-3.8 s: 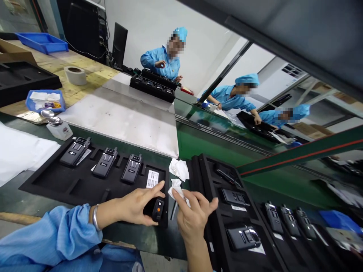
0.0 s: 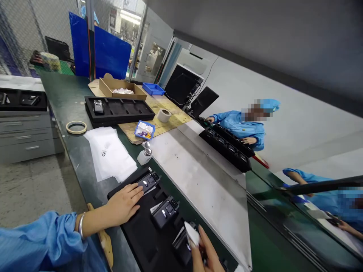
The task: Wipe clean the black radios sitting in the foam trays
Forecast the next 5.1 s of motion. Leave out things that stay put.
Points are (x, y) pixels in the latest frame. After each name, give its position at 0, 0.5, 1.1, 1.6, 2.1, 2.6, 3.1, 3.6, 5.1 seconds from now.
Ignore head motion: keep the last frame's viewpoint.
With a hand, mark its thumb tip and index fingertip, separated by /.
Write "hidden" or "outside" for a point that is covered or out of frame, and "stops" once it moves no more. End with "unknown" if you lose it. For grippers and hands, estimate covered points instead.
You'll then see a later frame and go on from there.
white cleaning wipe: (192, 233) (153, 171) (155, 168) (163, 176) (159, 186) (141, 184) (142, 183) (183, 200) (165, 213)
left hand: (139, 204)/(145, 194) (135, 205)/(147, 192) (136, 201)/(148, 190) (136, 202)/(148, 190) (137, 202)/(147, 191) (137, 204)/(143, 195) (137, 201)/(142, 195) (154, 246)/(168, 229) (155, 244)/(163, 229)
right hand: (194, 242)/(199, 228) (160, 172)/(153, 171) (165, 172)/(157, 168) (170, 177)/(161, 176) (169, 189)/(161, 187) (148, 187)/(141, 182) (148, 187)/(140, 183) (192, 205)/(183, 201) (169, 216)/(166, 209)

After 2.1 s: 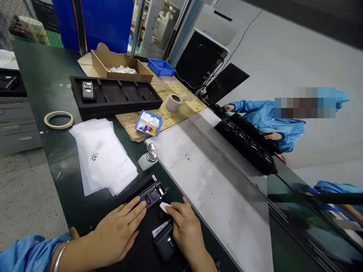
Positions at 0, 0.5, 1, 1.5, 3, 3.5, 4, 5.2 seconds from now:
white cleaning wipe: (164, 206) (140, 201) (141, 201) (196, 228) (170, 245) (165, 230) (173, 240) (171, 243)
left hand: (134, 227)/(147, 211) (133, 231)/(142, 218) (133, 229)/(141, 218) outside/(174, 271) outside/(167, 268) outside/(163, 264) outside/(162, 264) outside/(162, 267)
right hand: (177, 213)/(166, 208) (148, 208)/(140, 198) (149, 207)/(138, 199) (209, 238)/(196, 230) (176, 250)/(172, 238) (172, 241)/(167, 235) (180, 254)/(173, 246) (177, 249)/(171, 244)

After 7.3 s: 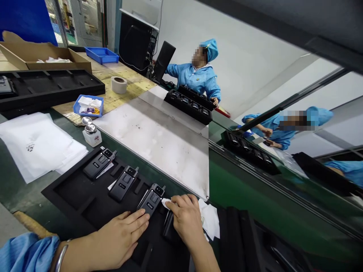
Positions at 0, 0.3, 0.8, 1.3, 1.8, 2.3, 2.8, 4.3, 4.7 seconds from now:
white cleaning wipe: (166, 202) (149, 202) (147, 212) (147, 214) (175, 230) (176, 222) (177, 201) (182, 202) (198, 251)
left hand: (130, 239)/(151, 224) (133, 241)/(148, 226) (135, 243)/(147, 227) (132, 237)/(145, 226) outside/(177, 251) outside/(176, 252) outside/(176, 248) outside/(177, 252) outside/(170, 249)
right hand: (176, 203)/(166, 204) (161, 214)/(151, 204) (155, 213)/(145, 206) (160, 220)/(148, 214) (184, 234)/(172, 225) (184, 235)/(172, 228) (183, 207)/(178, 203) (184, 206)/(182, 206) (203, 252)/(200, 251)

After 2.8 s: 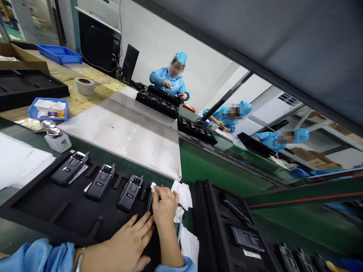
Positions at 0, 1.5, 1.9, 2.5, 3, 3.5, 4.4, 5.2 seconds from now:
black two-way radio: (69, 168) (69, 168) (69, 168) (69, 168) (69, 168) (69, 168) (69, 168) (71, 175)
white cleaning wipe: (154, 187) (158, 187) (176, 223) hidden hidden hidden hidden hidden
white cleaning wipe: (183, 194) (183, 194) (183, 194) (177, 189) (183, 197) (119, 219) (62, 211) (77, 211)
left hand: (149, 259)/(157, 226) (150, 261)/(158, 230) (145, 256)/(153, 230) (148, 261)/(153, 231) (146, 261)/(154, 231) (118, 211)/(119, 213) (50, 212)/(72, 195) (84, 167)/(82, 144)
right hand: (159, 190)/(155, 188) (161, 189)/(159, 190) (179, 222)/(178, 223) (176, 193)/(175, 189) (193, 192)/(190, 191) (119, 219)/(121, 213) (59, 210)/(69, 203) (75, 219)/(74, 210)

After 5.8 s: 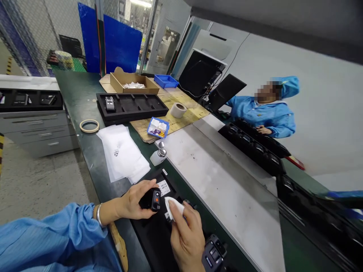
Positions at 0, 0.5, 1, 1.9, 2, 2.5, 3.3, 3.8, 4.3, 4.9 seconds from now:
black two-way radio: (151, 199) (152, 202) (156, 194) (162, 185) stops
black two-way radio: hidden hidden hidden (192, 249) (187, 246) (194, 222) (186, 220) stops
black two-way radio: (213, 254) (213, 254) (213, 254) (213, 254) (213, 254) (213, 254) outside outside (210, 259) (209, 251)
white cleaning wipe: (173, 206) (159, 194) (228, 243) (213, 257) (208, 250) outside outside outside outside outside
left hand: (156, 208)/(155, 180) (153, 207)/(155, 182) (171, 188)/(176, 165) (188, 263)/(203, 226) (188, 264)/(202, 226) (199, 231)/(207, 199) outside/(257, 250) outside (234, 259)/(236, 226) outside
right hand: (178, 215)/(169, 202) (172, 200)/(160, 194) (228, 256)/(225, 236) (221, 264)/(203, 248) (216, 255)/(197, 243) outside/(256, 270) outside outside outside outside

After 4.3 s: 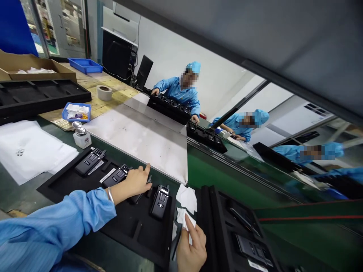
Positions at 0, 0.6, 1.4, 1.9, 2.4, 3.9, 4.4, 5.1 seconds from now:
black two-way radio: (160, 202) (168, 202) (163, 216) hidden hidden hidden (135, 185) (135, 185)
white cleaning wipe: (189, 223) (196, 233) (178, 213) (139, 199) (99, 186) (115, 160) (121, 168) (152, 175)
left hand: (150, 183)/(149, 163) (169, 206)/(172, 177) (164, 229)/(168, 190) (161, 205)/(166, 192) (99, 180)/(98, 180) (80, 188)/(90, 173) (103, 211)/(114, 191) (109, 214)/(122, 198)
right hand: (186, 228)/(187, 217) (192, 236)/(193, 224) (180, 221)/(174, 212) unknown

